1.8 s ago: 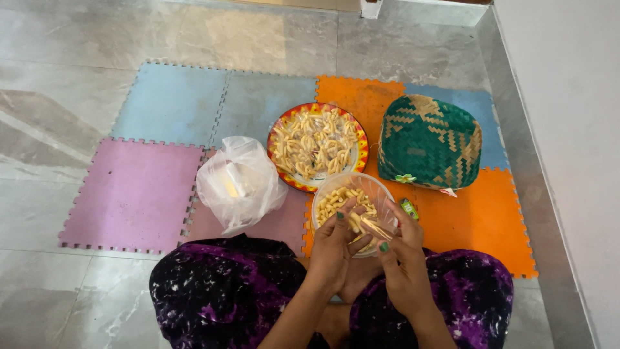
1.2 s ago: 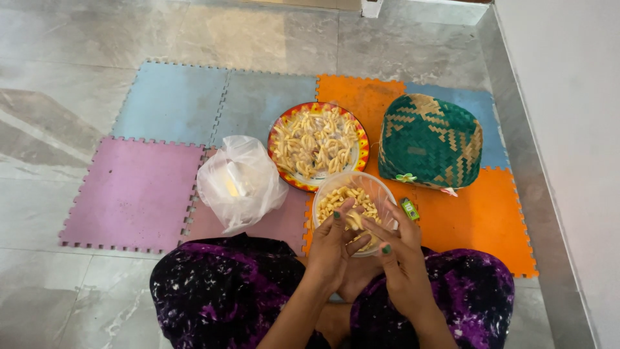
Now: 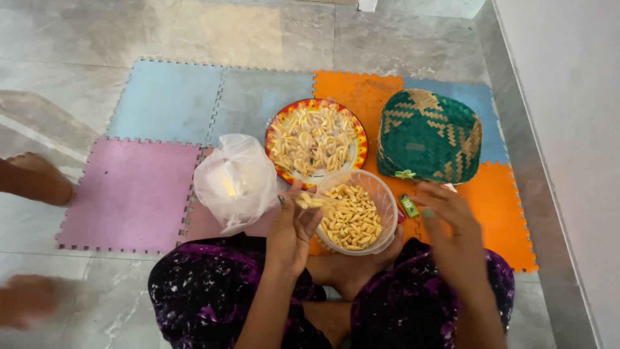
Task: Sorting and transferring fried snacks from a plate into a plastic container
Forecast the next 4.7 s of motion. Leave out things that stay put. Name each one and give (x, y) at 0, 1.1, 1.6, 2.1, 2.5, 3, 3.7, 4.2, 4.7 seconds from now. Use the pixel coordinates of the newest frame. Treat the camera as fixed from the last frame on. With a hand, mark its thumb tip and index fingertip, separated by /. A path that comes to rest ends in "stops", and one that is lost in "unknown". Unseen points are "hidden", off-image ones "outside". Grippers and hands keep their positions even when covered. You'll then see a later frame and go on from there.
small clear plastic snack pouch: (315, 203) (320, 203) (320, 204) (325, 205) (322, 204) (329, 202) (339, 209) (345, 215) (345, 215)
fried snack stick: hidden hidden hidden hidden (366, 192) (365, 206) (351, 212) (348, 211) (339, 209)
left hand: (283, 197)/(298, 184) (285, 197)/(304, 186) (286, 196)/(305, 186) (288, 198)/(307, 188) (286, 196)/(305, 187) (294, 194)/(307, 181) (310, 197)/(323, 185) (321, 201)/(333, 190) (322, 204)/(337, 193)
right hand: (423, 207)/(410, 197) (345, 218)/(343, 213) (342, 221)/(339, 211) (345, 218)/(338, 209) (374, 193)/(371, 180) (377, 212)/(377, 195) (364, 220)/(365, 211) (364, 223)/(363, 218) (368, 231)/(347, 216)

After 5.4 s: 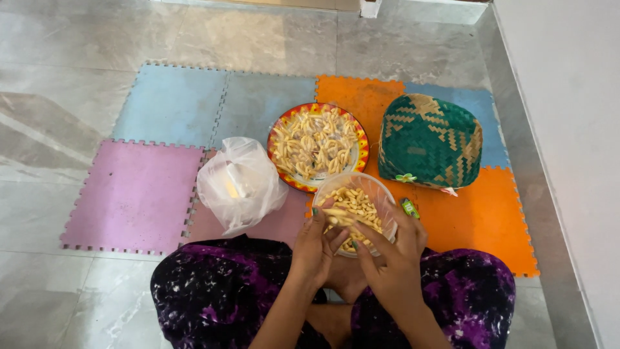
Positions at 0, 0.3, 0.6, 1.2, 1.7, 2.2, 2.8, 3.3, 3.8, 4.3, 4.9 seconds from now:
small clear plastic snack pouch: (342, 220) (345, 221) (348, 226) (350, 230) (348, 230) (343, 225) (332, 215) (312, 210) stops
left hand: (319, 209)/(333, 199) (328, 211)/(340, 201) (330, 213)/(344, 205) (332, 216)/(347, 207) (331, 214)/(346, 206) (328, 212)/(341, 204) (308, 206)/(322, 197) (284, 203)/(301, 195) (286, 204)/(302, 196) stops
right hand: (359, 240)/(357, 222) (356, 241)/(351, 221) (355, 240)/(354, 220) (353, 239)/(342, 217) (352, 237)/(347, 217) (346, 241)/(343, 219) (395, 228)/(389, 216) (413, 205)/(408, 197) (351, 223)/(345, 206) (344, 215)/(343, 212) (340, 215)/(344, 213)

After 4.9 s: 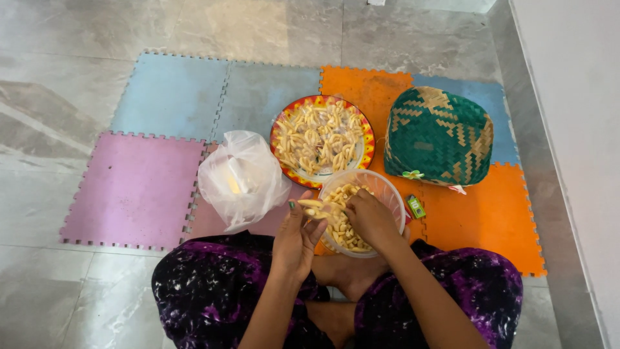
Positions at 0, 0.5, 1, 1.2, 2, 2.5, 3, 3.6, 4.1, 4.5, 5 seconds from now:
small clear plastic snack pouch: (319, 209) (316, 209) (317, 211) (318, 210) (330, 212) (336, 215) (346, 217) (356, 221) stops
fried snack stick: hidden hidden hidden (361, 194) (358, 219) (351, 216) (357, 218) hidden hidden hidden hidden
left hand: (291, 202)/(309, 194) (288, 203)/(307, 195) (290, 203)/(309, 195) (290, 203)/(309, 194) (306, 203)/(319, 193) (311, 204)/(327, 194) (322, 206)/(334, 196) (337, 213)/(348, 201) (334, 210)/(347, 201) (338, 212)/(350, 207) (336, 213)/(346, 200)
right hand: (344, 211)/(349, 209) (348, 212)/(351, 210) (358, 208)/(361, 205) (368, 201)/(370, 196) (369, 224)/(363, 214) (363, 224)/(362, 217) (369, 225)/(369, 221) (376, 231)/(367, 215) (368, 239)/(360, 218) stops

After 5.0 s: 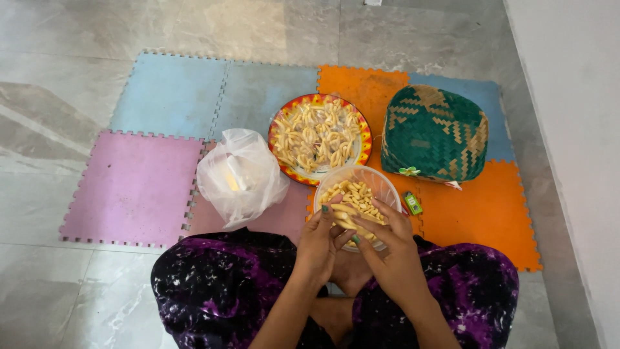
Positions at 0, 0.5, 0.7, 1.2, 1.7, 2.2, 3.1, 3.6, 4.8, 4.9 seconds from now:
small clear plastic snack pouch: (349, 218) (336, 211) (332, 209) (323, 206) (314, 207) (311, 207) (315, 211) (330, 209) (353, 214) (355, 213)
fried snack stick: hidden hidden hidden hidden hidden hidden hidden (380, 193) (367, 214) (368, 214)
left hand: (332, 209)/(341, 196) (312, 199)/(326, 190) (307, 198)/(323, 190) (298, 196)/(313, 187) (286, 198)/(303, 189) (282, 199)/(302, 192) (287, 201)/(306, 193) (303, 197)/(320, 189) (327, 202)/(342, 194) (331, 203)/(345, 194)
right hand: (361, 237)/(354, 216) (392, 233)/(386, 216) (420, 221)/(420, 200) (410, 213)/(405, 197) (355, 208)/(347, 200) (346, 205)/(344, 200) (350, 204)/(346, 195) (394, 199)/(390, 185) (381, 221)/(385, 211) (384, 221)/(385, 216)

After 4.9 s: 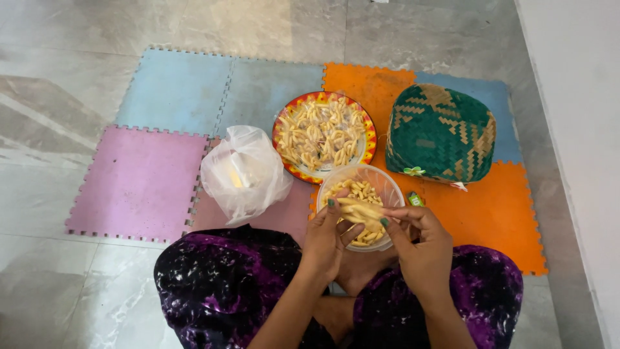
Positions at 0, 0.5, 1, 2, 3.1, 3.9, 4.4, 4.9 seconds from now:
small clear plastic snack pouch: (358, 211) (366, 216) (368, 217) (372, 220) (371, 220) (351, 211) (324, 203) (327, 207)
left hand: (335, 200)/(349, 192) (342, 204)/(355, 195) (349, 206)/(359, 197) (351, 206)/(362, 198) (349, 206)/(359, 198) (326, 199)/(340, 192) (297, 192)/(313, 184) (298, 195)/(315, 188)
right hand: (387, 219)/(388, 214) (395, 225)/(399, 224) (388, 226)/(389, 216) (396, 231)/(406, 204) (376, 249)/(391, 214) (406, 237)/(414, 217) (489, 190)/(506, 171) (379, 209)/(384, 218)

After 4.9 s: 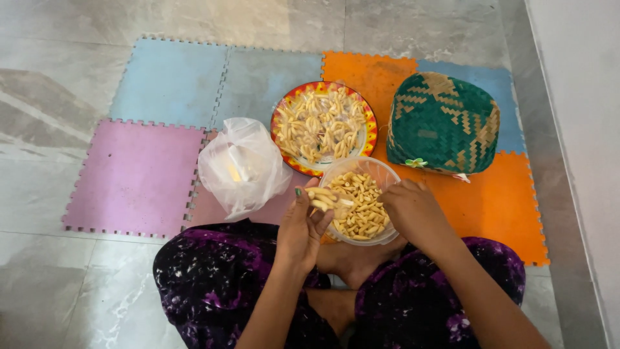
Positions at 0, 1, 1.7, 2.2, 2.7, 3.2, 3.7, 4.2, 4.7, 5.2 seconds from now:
small clear plastic snack pouch: (327, 201) (332, 203) (333, 200) (340, 200) (360, 204) (364, 207) (368, 209) (385, 230) (378, 226) (381, 221)
left hand: (298, 189)/(316, 181) (303, 189)/(320, 182) (305, 188)/(322, 181) (311, 189)/(326, 183) (335, 191)/(348, 183) (346, 197)/(356, 187) (345, 196)/(356, 189) (374, 229)/(380, 215) (367, 212)/(378, 207) (371, 217)/(373, 213)
right hand: (380, 202)/(386, 211) (371, 200)/(378, 207) (382, 201)/(377, 194) (396, 212)/(391, 204) (382, 211)/(382, 202) (382, 214)/(376, 208) (376, 223)/(371, 204) (402, 222)/(392, 220) (394, 225)/(398, 227) (397, 222)/(397, 226)

